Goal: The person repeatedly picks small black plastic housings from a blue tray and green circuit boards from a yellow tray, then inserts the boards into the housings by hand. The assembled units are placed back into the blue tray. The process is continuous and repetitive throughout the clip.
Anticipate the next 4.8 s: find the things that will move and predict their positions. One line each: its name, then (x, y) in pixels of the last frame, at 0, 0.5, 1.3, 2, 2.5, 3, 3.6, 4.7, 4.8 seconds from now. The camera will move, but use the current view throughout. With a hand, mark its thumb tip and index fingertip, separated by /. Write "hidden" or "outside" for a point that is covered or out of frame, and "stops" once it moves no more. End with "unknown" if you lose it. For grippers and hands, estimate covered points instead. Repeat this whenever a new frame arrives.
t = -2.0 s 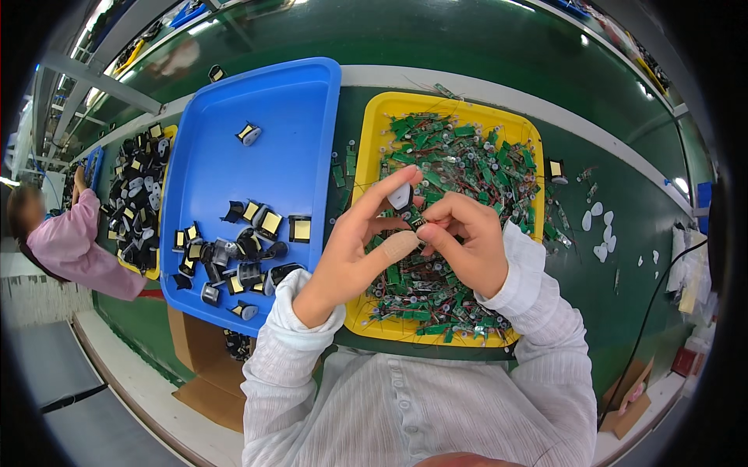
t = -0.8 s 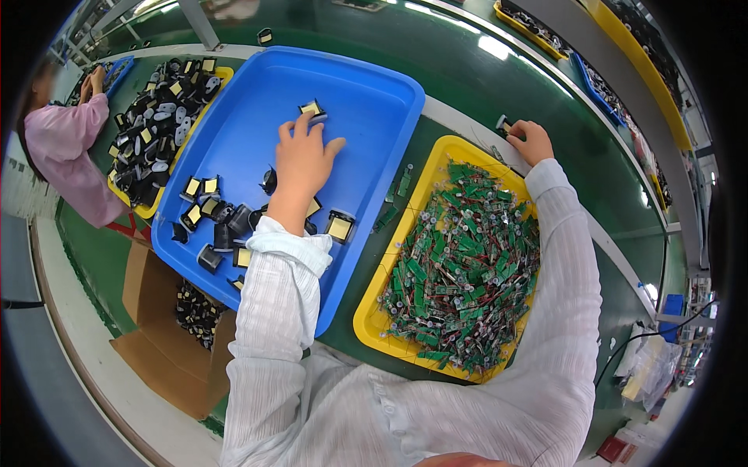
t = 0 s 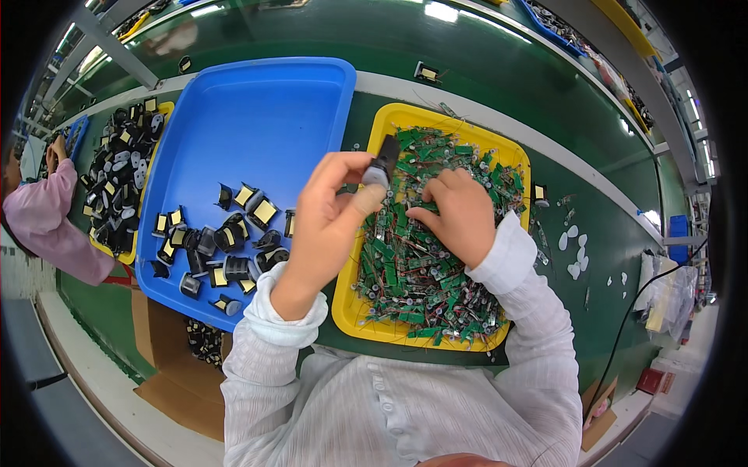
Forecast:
black housing with grey cap: (381, 166) (399, 180) (425, 196) (426, 198) (419, 199) (425, 203) (425, 200) (416, 199) (409, 198)
green circuit board with wires: hidden hidden (433, 222) (429, 228) (415, 233) (424, 227) (425, 217) stops
left hand: (380, 192)/(376, 159) (394, 206)/(392, 185) (422, 228)/(415, 200) (419, 234)/(413, 209) (407, 226)/(407, 206) (413, 229)/(416, 203) (405, 214)/(415, 201) (415, 233)/(405, 196) (405, 221)/(404, 185)
right hand: (422, 212)/(431, 198) (419, 209)/(422, 197) (431, 225)/(434, 215) (427, 228)/(431, 222) (417, 242)/(423, 226) (425, 233)/(432, 217) (430, 225)/(435, 211) (428, 230)/(427, 212) (429, 230)/(428, 215)

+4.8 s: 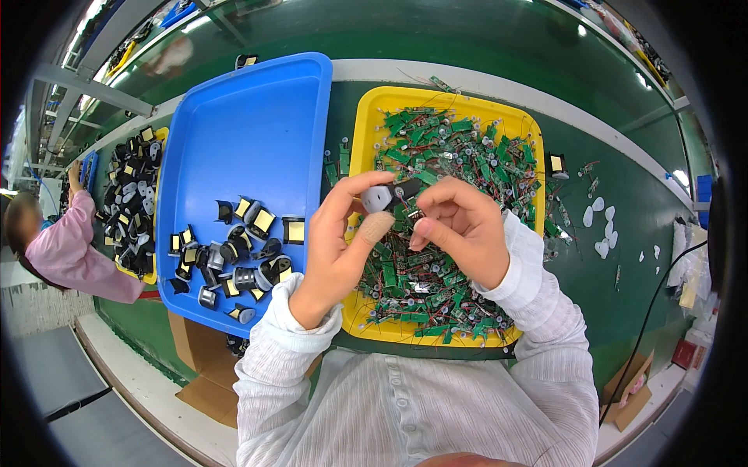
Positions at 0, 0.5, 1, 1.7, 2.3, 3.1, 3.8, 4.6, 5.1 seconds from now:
black housing with grey cap: (389, 195) (386, 208) (379, 205) (398, 212) (395, 216) (395, 221) (396, 203) (403, 217) (474, 55)
black housing with grey cap: (293, 231) (293, 231) (293, 231) (293, 231) (293, 231) (293, 231) (293, 231) (295, 217) (297, 209)
green circuit board with wires: (413, 214) (416, 214) (406, 213) (420, 211) (415, 216) (411, 227) (404, 215) (470, 213) hidden
left hand: (389, 219)/(385, 179) (374, 211)/(390, 177) (368, 205)/(383, 172) (385, 213)/(397, 181) (389, 223)/(393, 189) (388, 222)/(393, 193) (388, 220)/(397, 170) (336, 208)/(334, 178) (291, 217)/(288, 205)
right hand: (418, 226)/(416, 209) (425, 222)/(430, 227) (416, 226)/(420, 214) (426, 213)/(440, 224) (422, 221)/(442, 228) (409, 231)/(418, 236) (415, 229)/(431, 226) (469, 225)/(477, 211) (488, 62)/(486, 55)

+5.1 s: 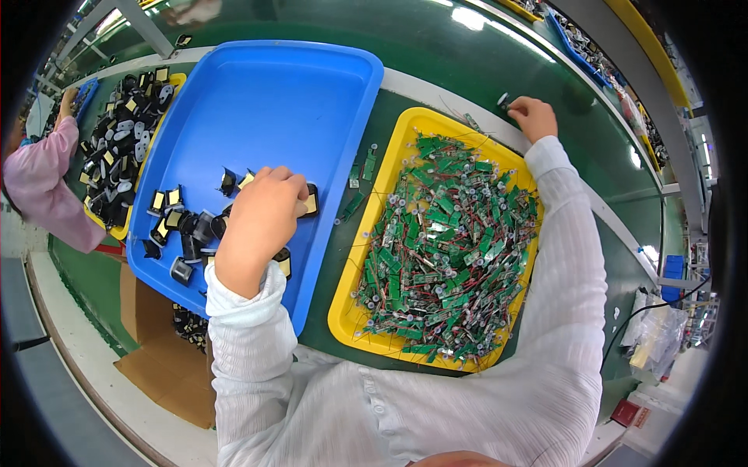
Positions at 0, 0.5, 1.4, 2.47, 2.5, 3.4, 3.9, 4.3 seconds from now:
black housing with grey cap: (507, 105) (283, 33) stops
black housing with grey cap: (309, 201) (308, 163) (445, 217) (446, 223) (448, 224) (445, 224) (429, 225) (414, 219)
left hand: (298, 207)/(298, 194) (307, 181)/(303, 164) (425, 245)/(434, 215) (430, 252)/(433, 227) (430, 253)/(431, 228) (424, 245)/(429, 223) (422, 258)/(416, 207) (408, 238)/(406, 192)
right hand: (512, 113)/(512, 106) (503, 217)/(507, 203) (444, 244)/(448, 239) (436, 254)/(448, 251) (435, 256)/(447, 252) (431, 256)/(431, 246) (439, 263)/(444, 248) (441, 261)/(438, 250)

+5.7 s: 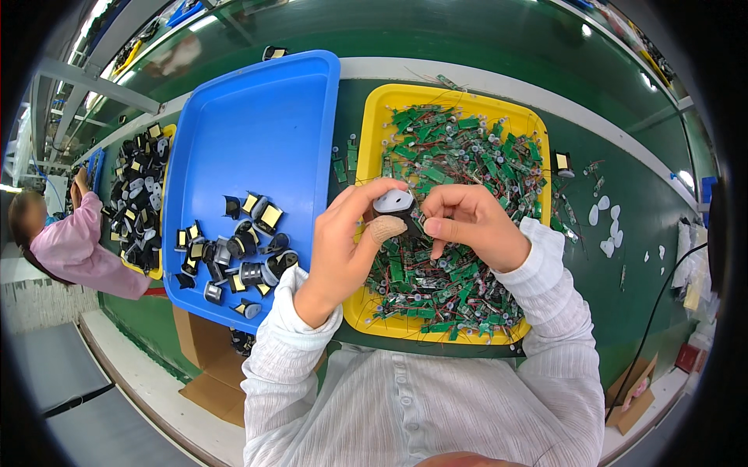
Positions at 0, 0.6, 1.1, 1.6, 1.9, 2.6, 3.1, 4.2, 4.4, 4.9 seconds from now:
black housing with grey cap: (399, 211) (395, 205) (344, 224) (470, 55) (373, 43) stops
black housing with grey cap: (251, 203) (251, 203) (251, 203) (267, 173) (278, 153) (400, 185) (366, 176) (413, 189) (414, 189) (416, 194)
green circuit board with wires: (418, 219) (409, 216) (441, 220) hidden hidden hidden hidden hidden hidden hidden
green circuit board with wires: hidden hidden hidden hidden hidden (442, 200) (428, 212) (430, 212) (429, 214) (424, 223)
left hand: (400, 224)/(394, 186) (392, 222)/(406, 172) (390, 215)/(370, 167) (283, 185)/(260, 189) (288, 162)/(277, 160) (398, 209)/(396, 187) (373, 209)/(358, 179) (420, 230)/(408, 198) (420, 230)/(409, 197) (413, 228)/(407, 205)
right hand: (424, 228)/(421, 223) (420, 232)/(427, 222) (451, 232)/(449, 214) (490, 66)/(489, 59) (486, 103)/(483, 86) (448, 197)/(441, 185) (424, 230)/(417, 206) (431, 219)/(438, 204) (434, 221)/(437, 204) (428, 228)/(431, 214)

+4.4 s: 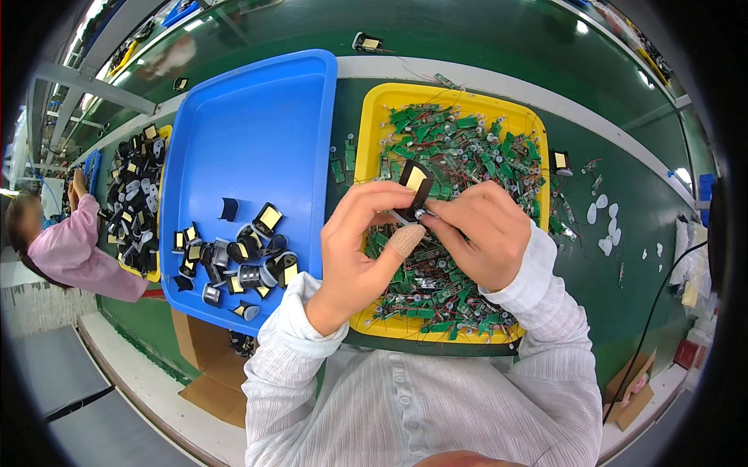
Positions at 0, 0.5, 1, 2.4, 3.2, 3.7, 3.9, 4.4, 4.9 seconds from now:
black housing with grey cap: (414, 190) (416, 195) (419, 203) (392, 206) (405, 209) (405, 212) (406, 216) (404, 204) (404, 201)
left hand: (419, 231)/(408, 198) (412, 229)/(406, 206) (403, 223)/(412, 201) (380, 210)/(387, 174) (402, 218)/(398, 177) (404, 220)/(397, 182) (404, 228)/(401, 184) (409, 228)/(410, 175) (418, 225)/(412, 172)
right hand: (433, 222)/(436, 205) (428, 229)/(430, 215) (430, 226)/(433, 217) (428, 229)/(428, 217) (437, 217)/(440, 214) (432, 223)/(434, 219) (428, 232)/(426, 229) stops

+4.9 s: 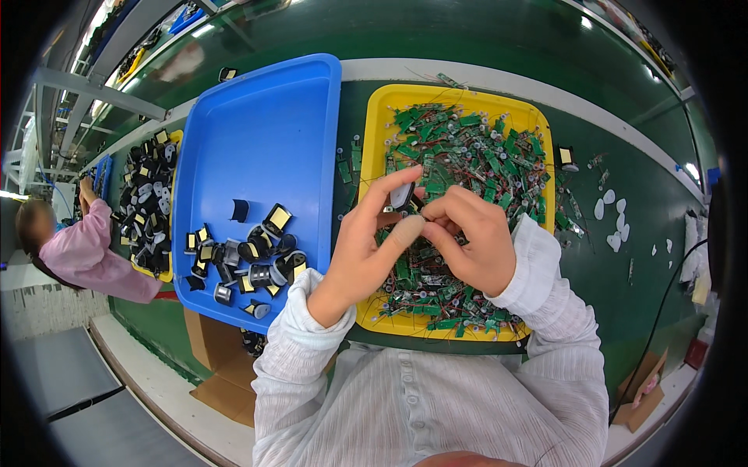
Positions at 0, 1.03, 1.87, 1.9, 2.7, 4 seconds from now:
black housing with grey cap: (407, 197) (410, 174) (437, 48) stops
black housing with grey cap: (240, 210) (240, 210) (257, 173) (256, 176) (286, 171) (414, 200)
green circuit board with wires: (417, 210) (437, 191) hidden hidden hidden hidden
left hand: (422, 222)/(415, 169) (351, 196)/(327, 159) (292, 193)/(278, 180) (294, 194)/(281, 182) (281, 169)/(269, 161) (416, 227)/(412, 198)
right hand: (427, 231)/(432, 223) (445, 197)/(445, 185) (465, 83)/(464, 72) (464, 99)/(462, 86) (405, 201)/(413, 184) (437, 221)/(428, 204)

